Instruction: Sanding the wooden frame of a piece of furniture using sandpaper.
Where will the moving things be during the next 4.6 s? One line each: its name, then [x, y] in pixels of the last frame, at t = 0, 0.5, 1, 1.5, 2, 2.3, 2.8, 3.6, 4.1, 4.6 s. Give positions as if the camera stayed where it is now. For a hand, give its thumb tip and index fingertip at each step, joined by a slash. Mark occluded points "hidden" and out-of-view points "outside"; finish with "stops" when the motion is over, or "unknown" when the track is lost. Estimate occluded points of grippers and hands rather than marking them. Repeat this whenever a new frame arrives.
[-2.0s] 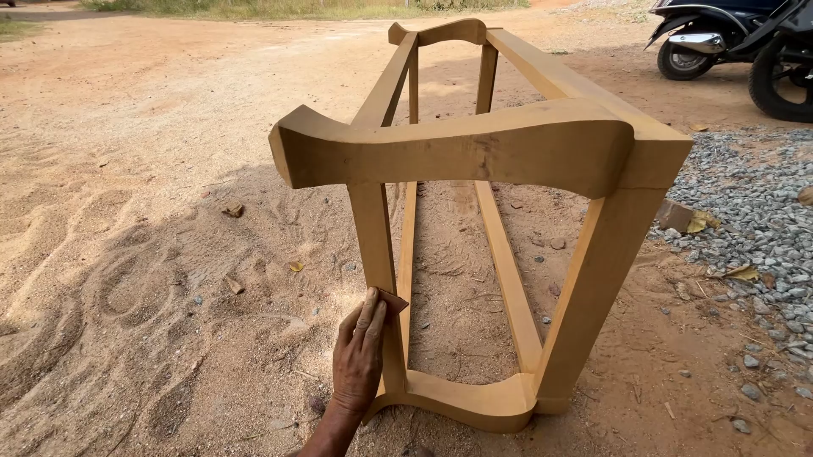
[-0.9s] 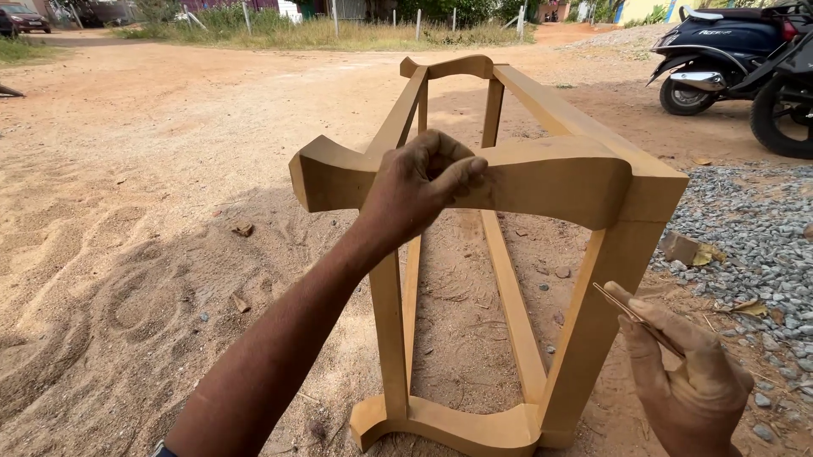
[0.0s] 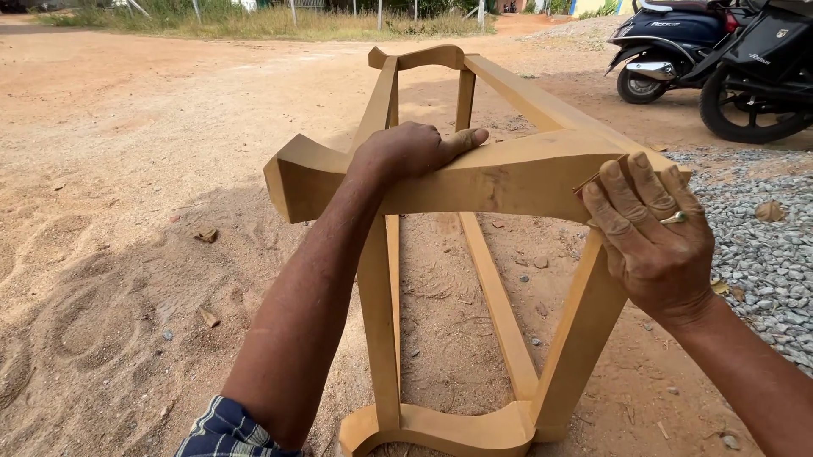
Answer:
small folded reddish-brown sandpaper: [607, 182] [609, 167] [548, 147] [561, 141] [551, 138] [586, 141] [587, 140] [606, 145] [578, 132] [522, 124]
left hand: [483, 138]/[434, 179] [477, 138]/[430, 180] [474, 139]/[427, 181] [474, 137]/[430, 178] [473, 138]/[428, 177] [474, 138]/[427, 179] [480, 137]/[434, 178] [475, 140]/[431, 174] [470, 135]/[424, 175] [464, 134]/[422, 174]
right hand: [585, 216]/[576, 190] [584, 202]/[566, 186] [551, 195]/[529, 176] [572, 187]/[544, 170] [574, 186]/[548, 176] [586, 183]/[557, 172] [597, 184]/[562, 170] [586, 201]/[558, 185] [591, 174]/[550, 160] [543, 180]/[502, 157]

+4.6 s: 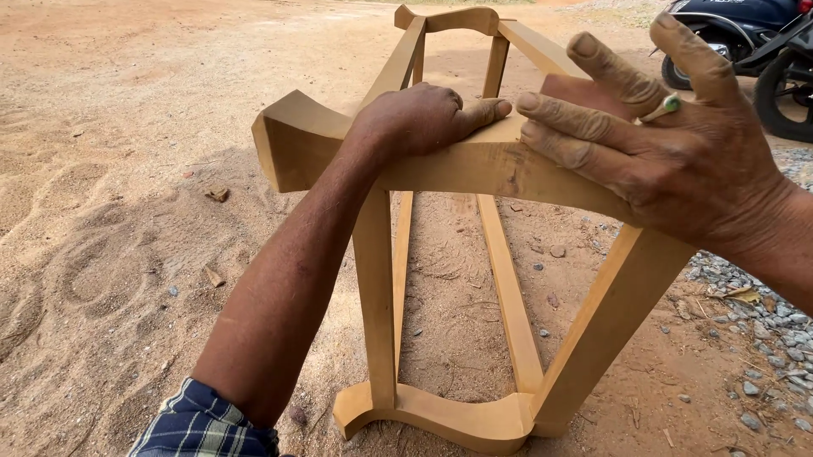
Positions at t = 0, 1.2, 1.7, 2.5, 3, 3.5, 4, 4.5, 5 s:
small folded reddish-brown sandpaper: [579, 100] [665, 162] [605, 151] [676, 200] [688, 152] [649, 167] [623, 216] [661, 148] [650, 188]
right hand: [595, 171]/[549, 139] [582, 193]/[583, 159] [548, 183]/[542, 144] [634, 227]/[644, 191] [654, 189]/[701, 148] [605, 208]/[636, 163] [587, 234]/[616, 195] [626, 189]/[663, 142] [617, 222]/[659, 180]

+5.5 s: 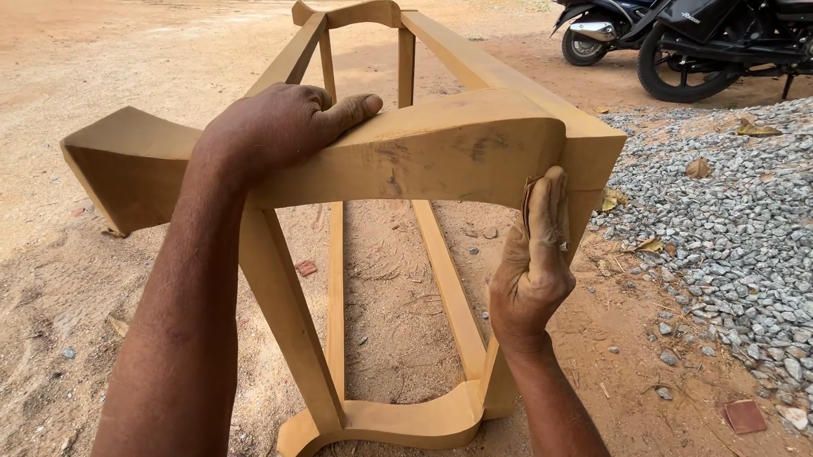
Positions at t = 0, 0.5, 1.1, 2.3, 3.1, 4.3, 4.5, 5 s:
small folded reddish-brown sandpaper: [528, 203] [565, 134] [554, 202] [571, 143] [568, 156] [546, 218] [571, 135] [544, 191]
left hand: [372, 104]/[324, 144] [371, 105]/[323, 144] [370, 103]/[322, 147] [374, 108]/[322, 145] [372, 103]/[320, 143] [370, 103]/[317, 122] [370, 102]/[317, 121] [369, 100]/[315, 111]
right hand: [518, 213]/[543, 171] [546, 201]/[567, 152] [550, 224]/[563, 179] [555, 184]/[585, 131] [554, 206]/[587, 144] [548, 236]/[566, 185] [559, 180]/[580, 124] [529, 218]/[559, 169]

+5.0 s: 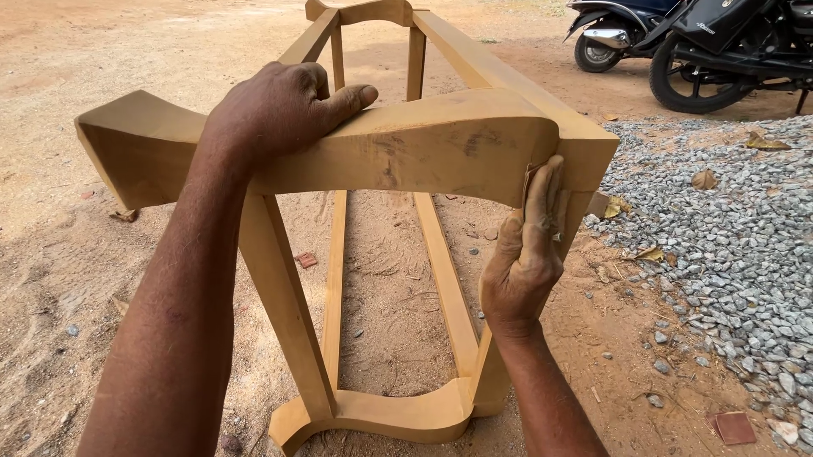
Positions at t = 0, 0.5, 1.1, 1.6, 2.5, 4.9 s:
small folded reddish-brown sandpaper: [528, 188] [520, 194] [515, 165] [505, 201] [494, 122] hidden
left hand: [371, 97]/[321, 107] [371, 99]/[318, 112] [369, 100]/[320, 113] [370, 98]/[318, 116] [372, 98]/[320, 122] [569, 212]/[589, 138]
right hand: [514, 213]/[543, 168] [506, 210]/[535, 165] [495, 198]/[528, 154] [496, 215]/[520, 172] [478, 169]/[505, 116] unknown

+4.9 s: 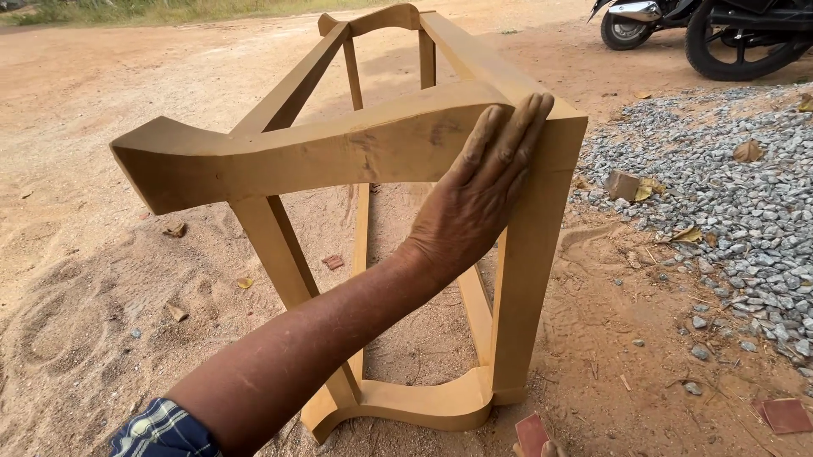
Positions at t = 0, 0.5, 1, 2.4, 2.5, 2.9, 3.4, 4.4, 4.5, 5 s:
small folded reddish-brown sandpaper: hidden hidden [573, 389] [583, 147] [532, 141] [571, 151] [489, 383] [481, 397] [479, 400] [463, 420]
left hand: [533, 192]/[539, 121] [541, 247]/[534, 156] [522, 123]/[487, 69] [484, 69]/[442, 100] [481, 68]/[446, 93] [469, 41]/[449, 33] [493, 429]/[485, 343] [447, 394]/[458, 366] [451, 395]/[454, 372] [448, 383]/[449, 380]

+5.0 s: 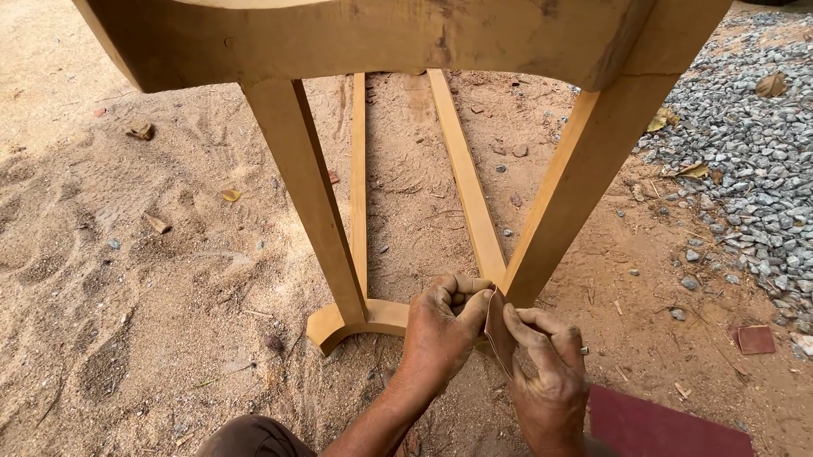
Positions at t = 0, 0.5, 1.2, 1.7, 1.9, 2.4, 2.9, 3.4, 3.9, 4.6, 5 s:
small folded reddish-brown sandpaper: [499, 331] [539, 323] [560, 324] [700, 180] [678, 16] [674, 13] [653, 18] [644, 51] outside [642, 21] [653, 2]
left hand: [486, 296]/[484, 293] [508, 315]/[502, 312] [529, 318]/[519, 314] [642, 69]/[597, 82] outside outside outside outside outside outside outside
right hand: [487, 353]/[507, 319] [516, 338]/[511, 311] [537, 332]/[538, 302] [648, 180]/[651, 164] [652, 20]/[664, 19] [651, 4]/outside [629, 10]/[638, 14] [636, 25]/[638, 22] outside [637, 11]/[643, 6] outside

